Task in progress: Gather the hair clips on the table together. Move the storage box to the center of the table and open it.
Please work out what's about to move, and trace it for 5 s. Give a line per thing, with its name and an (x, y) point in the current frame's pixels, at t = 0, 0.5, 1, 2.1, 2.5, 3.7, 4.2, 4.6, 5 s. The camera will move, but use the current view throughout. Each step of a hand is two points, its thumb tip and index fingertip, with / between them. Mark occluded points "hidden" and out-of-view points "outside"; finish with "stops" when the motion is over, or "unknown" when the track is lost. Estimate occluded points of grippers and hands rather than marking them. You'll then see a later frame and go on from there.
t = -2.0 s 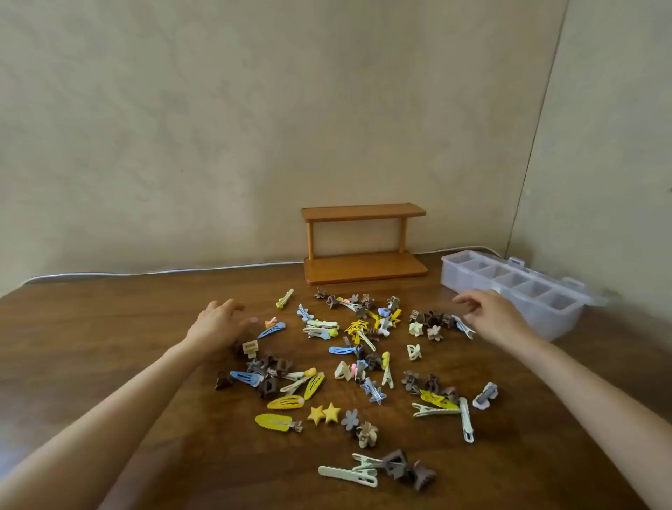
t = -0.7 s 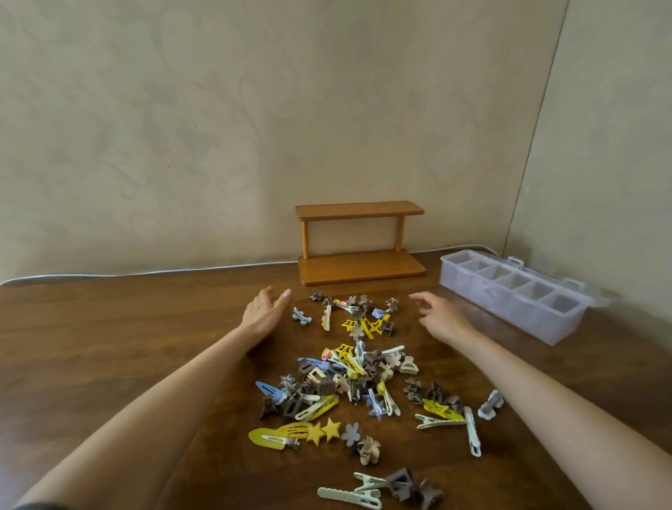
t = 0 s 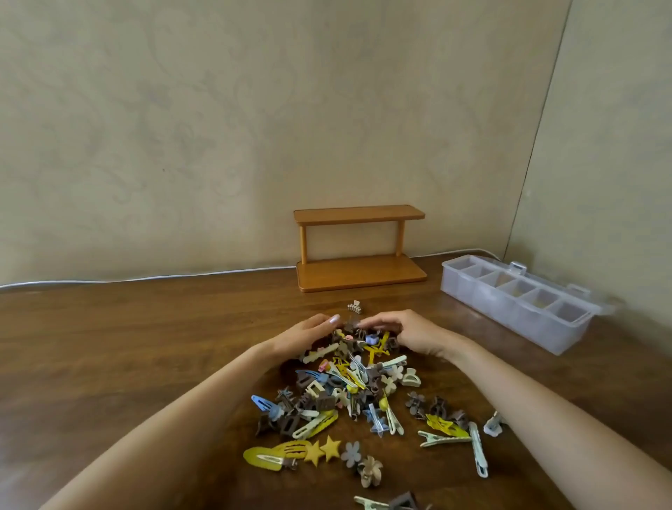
pile of assorted hair clips: (352, 391) (356, 420) (355, 422) (354, 447) (355, 453) stops
clear plastic storage box: (514, 303) (514, 303) (514, 303) (514, 303) (514, 303) (402, 326) (376, 326) stops
brown flower claw clip: hidden hidden hidden hidden hidden hidden hidden (367, 383) (366, 364)
left hand: (343, 318)/(342, 327) (336, 353)/(348, 354) (348, 301)/(339, 306) (368, 356)/(379, 358) (319, 368)/(327, 355) (333, 340)/(329, 309) (305, 337)/(301, 313) (293, 353)/(292, 350) (310, 363)/(311, 360)
right hand: (399, 343)/(358, 328) (432, 381)/(374, 369) (468, 369)/(442, 358) (438, 390)/(414, 375) (493, 330)/(491, 302) (457, 332)/(438, 317) (428, 334)/(409, 315) (362, 376)/(360, 375) (367, 355)/(368, 355)

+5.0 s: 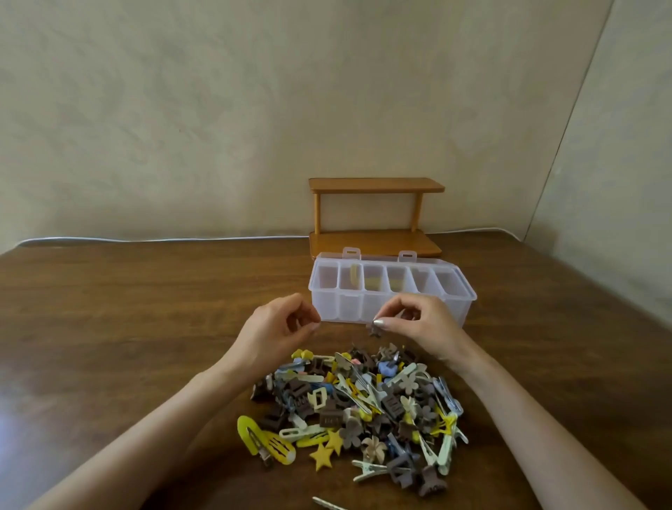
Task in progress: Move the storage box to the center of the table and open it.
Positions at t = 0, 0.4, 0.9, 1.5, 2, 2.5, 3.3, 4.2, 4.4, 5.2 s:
brown flower claw clip: (374, 329) (391, 315) (464, 281) hidden hidden hidden hidden hidden hidden hidden
brown flower claw clip: hidden (358, 352) (374, 328) (389, 309) (474, 274) hidden hidden hidden hidden hidden
left hand: (318, 324)/(320, 321) (367, 341)/(348, 338) (374, 313)/(368, 317) (388, 302)/(388, 307) (380, 302)/(383, 304) (342, 285)/(342, 276) (333, 290)/(341, 278) (330, 286)/(336, 281) (331, 290)/(338, 284) (335, 291)/(341, 280)
right hand: (375, 321)/(377, 320) (395, 306)/(395, 310) (477, 276)/(475, 269) (386, 313)/(386, 301) (466, 276)/(476, 265) (456, 298)/(452, 302) (431, 299)/(430, 294) (435, 299)/(423, 295) (434, 299)/(422, 294) (432, 299)/(427, 283)

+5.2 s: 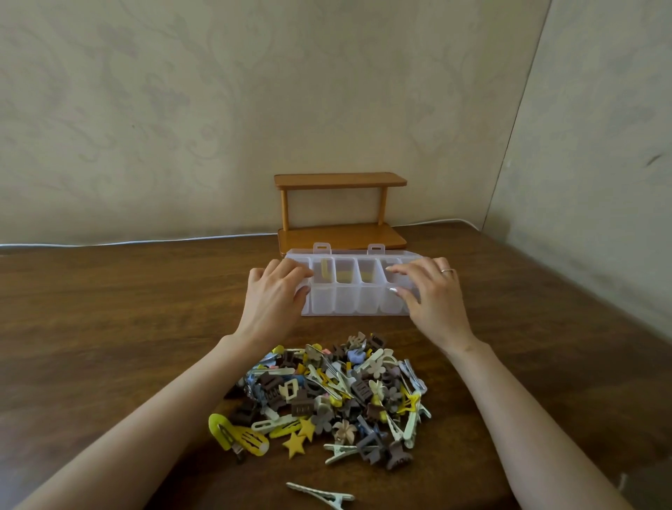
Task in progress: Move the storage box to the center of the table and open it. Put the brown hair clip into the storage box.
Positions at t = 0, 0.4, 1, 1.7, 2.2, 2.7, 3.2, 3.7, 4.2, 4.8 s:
taupe flower claw clip: (356, 341) (356, 341) (356, 341) (351, 339) (349, 324) (406, 269) hidden hidden hidden hidden
taupe flower claw clip: hidden hidden hidden hidden hidden (315, 355) (315, 355) (316, 353) (333, 326) (408, 284)
left hand: (303, 286)/(309, 274) (305, 290)/(309, 280) (299, 284)/(308, 276) (353, 339)/(347, 327) (344, 321)/(345, 318) (337, 310)/(337, 308) (326, 347)/(324, 338) (315, 350)/(324, 343) (331, 315)/(332, 317) (350, 304)/(350, 306)
right hand: (396, 288)/(392, 273) (391, 286)/(380, 278) (425, 273)/(421, 265) (350, 336)/(349, 331) (356, 317)/(352, 311) (404, 272)/(408, 268) (428, 270)/(427, 264) (431, 268)/(424, 262) (383, 284)/(375, 281) (404, 287)/(411, 285)

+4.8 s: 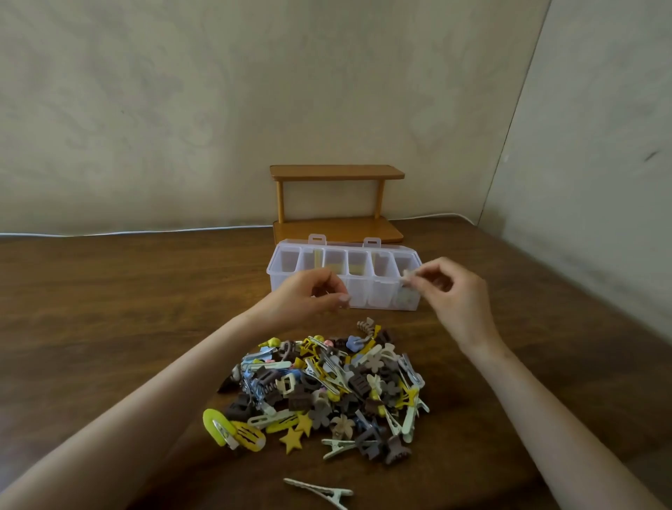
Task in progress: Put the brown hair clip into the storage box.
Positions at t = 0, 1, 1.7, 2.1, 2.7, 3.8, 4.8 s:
beige flower claw clip: (374, 362) (374, 362) (374, 362) (373, 362) (383, 327) hidden hidden
gray-brown flower claw clip: hidden hidden hidden hidden (354, 353) (365, 305) (404, 273)
left hand: (348, 297)/(348, 299) (339, 325)/(350, 319) (333, 322)/(342, 318) (346, 353)/(340, 348) (353, 355)/(370, 344) (359, 302)/(366, 302) (355, 302)/(359, 304)
right hand: (403, 281)/(410, 278) (387, 316)/(377, 316) (390, 331)/(375, 333) (372, 356)/(373, 345) (383, 322)/(387, 322) (397, 284)/(391, 278) (429, 261)/(425, 255)

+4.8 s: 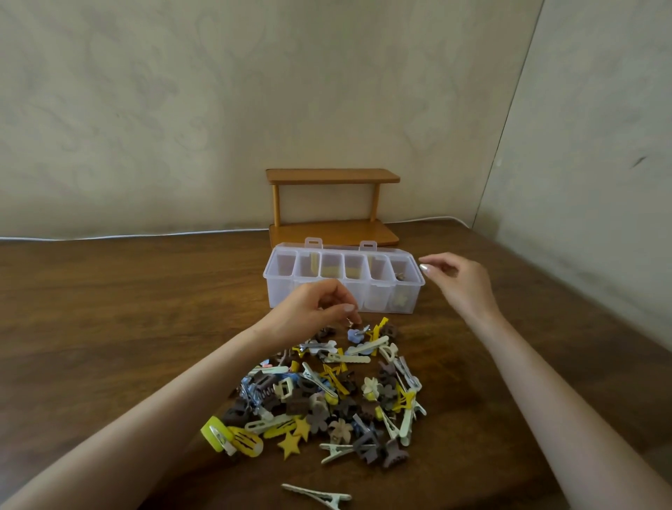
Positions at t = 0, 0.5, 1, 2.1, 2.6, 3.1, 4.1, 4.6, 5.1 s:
cream flower claw clip: (371, 388) (371, 388) (371, 388) (355, 364) (368, 331) (412, 279) (399, 294) stops
dark gray-brown claw clip: hidden hidden hidden hidden hidden (375, 382) (373, 384) (364, 325) (396, 268)
left hand: (352, 306)/(356, 308) (371, 362)/(371, 354) (353, 335)/(361, 335) (364, 374)/(372, 352) (375, 342)/(382, 318) (380, 353)/(388, 336) (370, 386)/(391, 373) (377, 343)/(363, 328) (364, 306)/(357, 294)
right hand: (425, 265)/(421, 258) (422, 303)/(414, 297) (400, 337)/(390, 343) (396, 337)/(384, 333) (383, 336)/(374, 332) (412, 284)/(415, 283) (411, 297)/(403, 293) (369, 330)/(368, 320) (396, 276)/(398, 267)

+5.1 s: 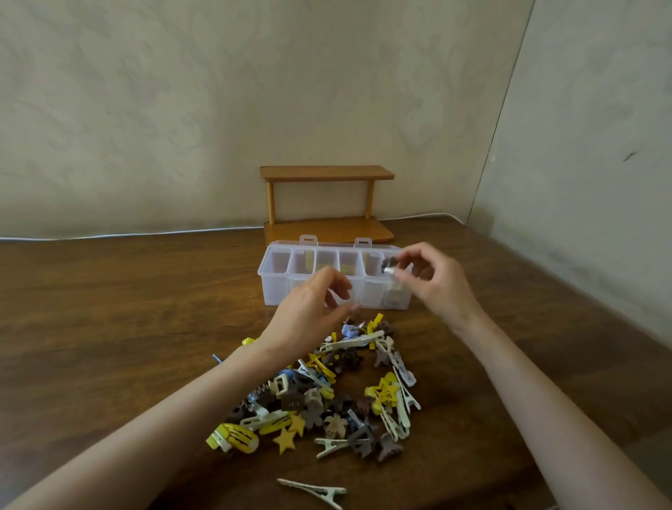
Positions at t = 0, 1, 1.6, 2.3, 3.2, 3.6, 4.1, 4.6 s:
left hand: (358, 302)/(352, 290) (349, 300)/(352, 297) (350, 303)/(352, 301) (350, 306)/(352, 307) (353, 308)/(355, 308) (352, 309)/(355, 309) (357, 319)/(356, 317) (371, 404)/(374, 383)
right hand: (390, 272)/(392, 263) (408, 250)/(400, 275) (402, 251)/(391, 269) (404, 245)/(394, 270) (409, 243)/(402, 266) (403, 243)/(398, 273) (394, 251)/(398, 257) (408, 262)/(397, 267)

